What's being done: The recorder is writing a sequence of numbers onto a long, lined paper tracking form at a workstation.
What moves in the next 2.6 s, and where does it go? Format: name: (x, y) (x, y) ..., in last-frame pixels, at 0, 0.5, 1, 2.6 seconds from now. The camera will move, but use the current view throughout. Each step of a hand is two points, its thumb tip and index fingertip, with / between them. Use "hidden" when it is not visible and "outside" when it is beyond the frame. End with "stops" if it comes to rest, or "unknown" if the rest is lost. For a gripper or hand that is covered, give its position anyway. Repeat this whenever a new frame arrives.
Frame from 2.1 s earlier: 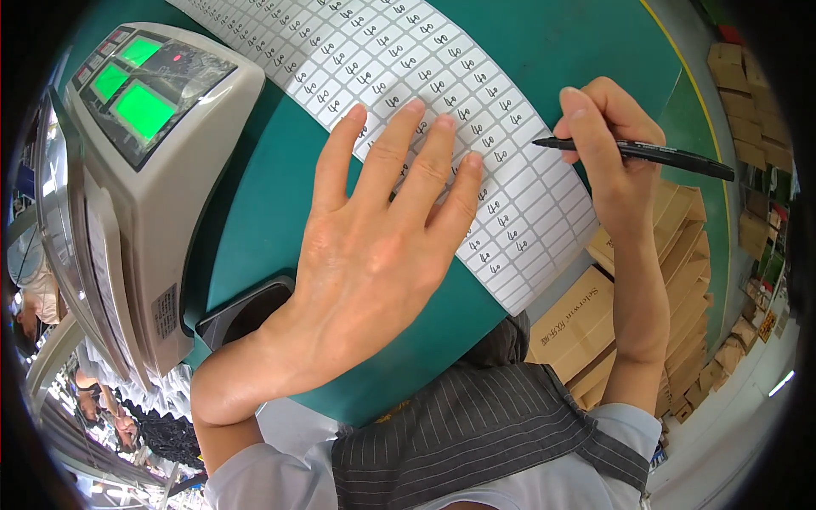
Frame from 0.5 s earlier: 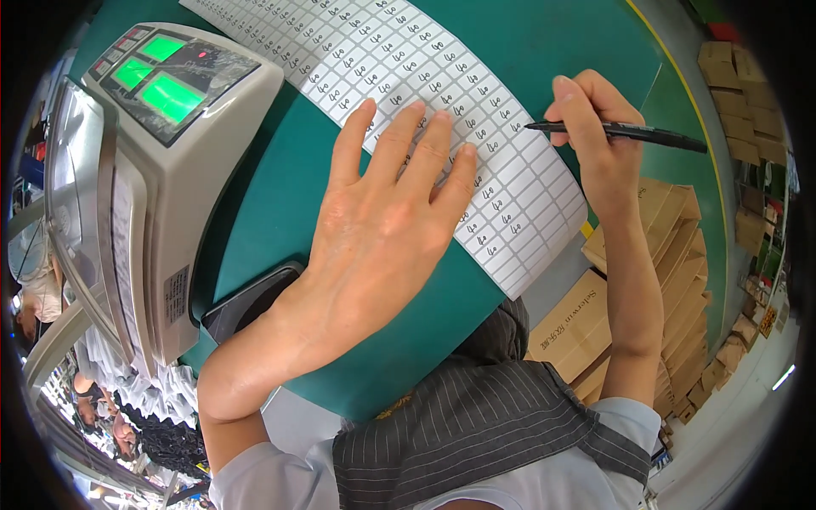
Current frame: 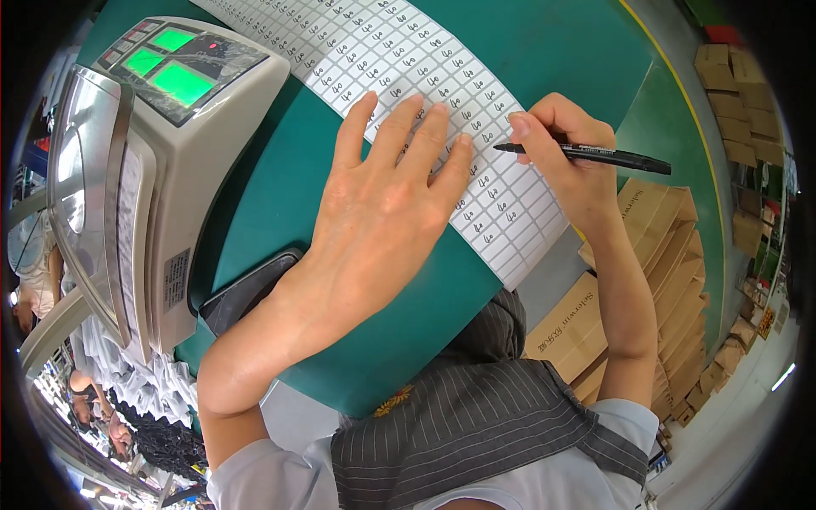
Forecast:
black marker pen: (584, 153) (586, 154) (588, 152) (611, 136)
right hand: (510, 116)/(526, 136) (513, 115)/(532, 141) (520, 111)/(536, 136) (545, 94)/(554, 125)

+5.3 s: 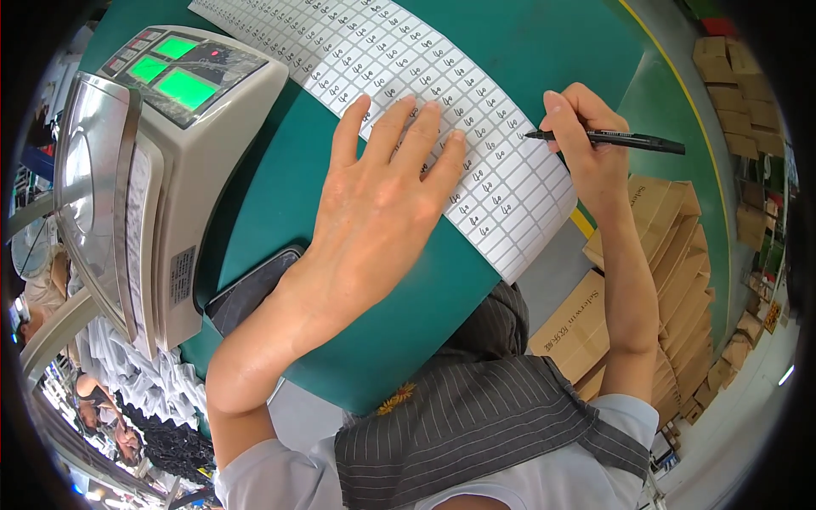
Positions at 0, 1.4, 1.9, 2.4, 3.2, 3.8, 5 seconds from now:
black marker pen: (606, 138) (595, 165) (618, 154) (608, 154) (613, 149) (659, 181) (588, 110)
long white gridded paper form: (386, 71) (386, 71) (386, 71) (386, 71) (389, 72) (403, 28) (386, 37)
right hand: (546, 94)/(556, 127) (531, 128)/(546, 155) (565, 107)/(567, 136) (550, 110)/(559, 139) (562, 105)/(565, 135) (643, 131)/(624, 135) (513, 76)/(532, 103)

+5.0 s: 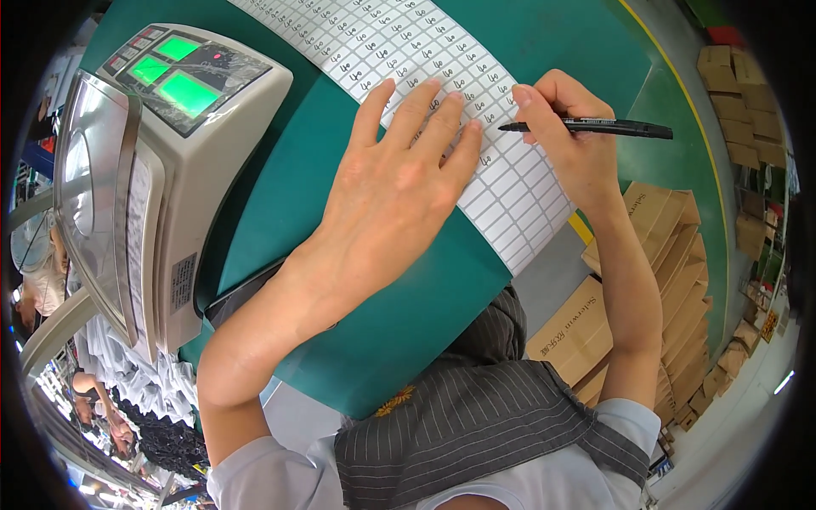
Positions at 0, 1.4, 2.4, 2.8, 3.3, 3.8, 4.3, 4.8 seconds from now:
black marker pen: (587, 125) (605, 113) (603, 111) (607, 137) (587, 140) (594, 138) (614, 132) (605, 128)
right hand: (513, 90)/(531, 116) (543, 73)/(551, 102) (543, 70)/(553, 101) (545, 89)/(552, 119) (520, 104)/(534, 129) (525, 101)/(539, 129) (555, 87)/(559, 115) (545, 86)/(555, 115)

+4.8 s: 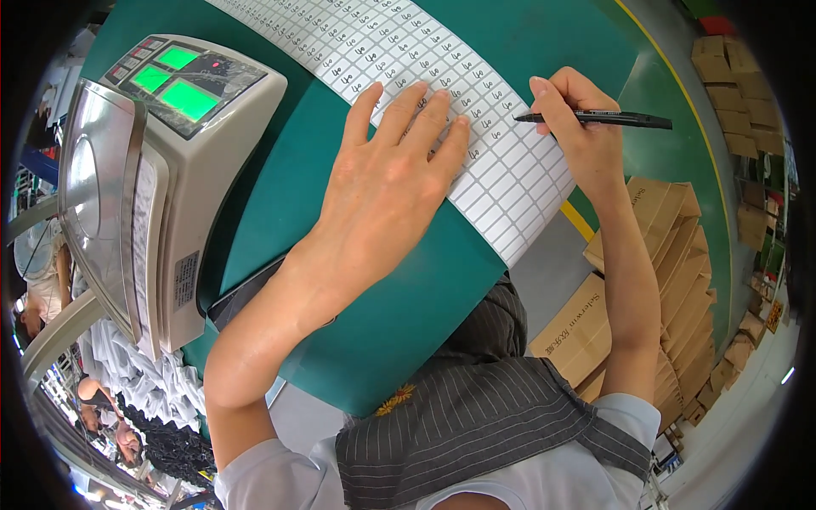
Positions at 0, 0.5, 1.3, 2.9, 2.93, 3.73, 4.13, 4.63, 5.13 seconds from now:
black marker pen: (594, 117) (602, 116) (665, 446) (558, 194) (539, 187) (487, 164) (493, 163) (493, 162) (517, 141)
long white gridded paper form: (380, 50) (380, 50) (360, 15) (338, 51) (337, 53) stops
left hand: (417, 157)/(462, 120) (417, 157)/(461, 120) (382, 90)/(423, 60) (455, 282)/(460, 222) (456, 283)/(462, 223) unknown
right hand: (533, 80)/(544, 108) (545, 73)/(552, 105) (602, 507)/(639, 408) (479, 153)/(495, 160) (460, 151)/(478, 158) (408, 144)/(435, 152) (415, 138)/(441, 152) (418, 135)/(444, 153) (449, 109)/(468, 130)

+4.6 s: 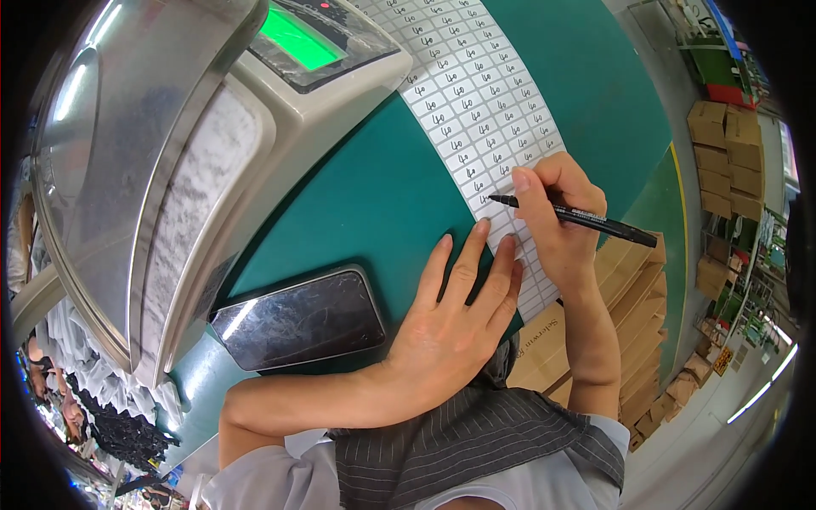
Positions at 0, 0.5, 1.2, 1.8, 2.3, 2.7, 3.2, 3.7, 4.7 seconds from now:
black marker pen: (574, 215) (594, 202) (589, 201) (610, 209) (572, 228) (573, 231) (575, 228) (601, 214) (596, 212)
right hand: (511, 169)/(528, 192) (543, 153)/(551, 177) (540, 152)/(550, 177) (561, 158)/(566, 180) (512, 184)/(529, 203) (505, 190)/(526, 207) (515, 183)/(531, 203) (549, 167)/(557, 190) (546, 164)/(559, 191)

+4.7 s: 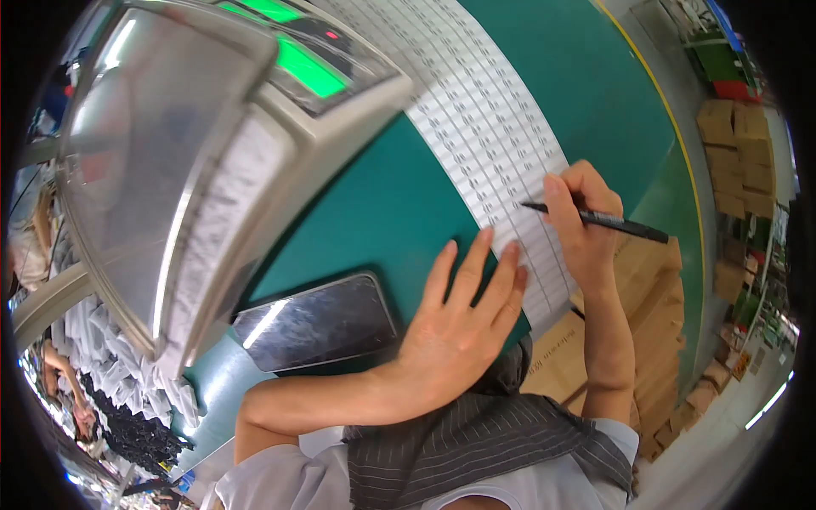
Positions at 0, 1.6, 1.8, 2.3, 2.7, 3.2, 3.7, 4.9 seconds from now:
black marker pen: (595, 218) (604, 252) (585, 259) (575, 251) (550, 246) (557, 242) (562, 230) (614, 234)
left hand: (495, 314)/(515, 276) (492, 326)/(518, 289) (492, 324)/(521, 289) (494, 329)/(516, 295) stops
right hand: (546, 175)/(560, 200) (561, 214)/(565, 228) (536, 220)/(544, 239) (524, 211)/(537, 229) (515, 213)/(525, 233) (518, 210)/(527, 227) (523, 199)/(528, 218) (591, 191)/(586, 220)

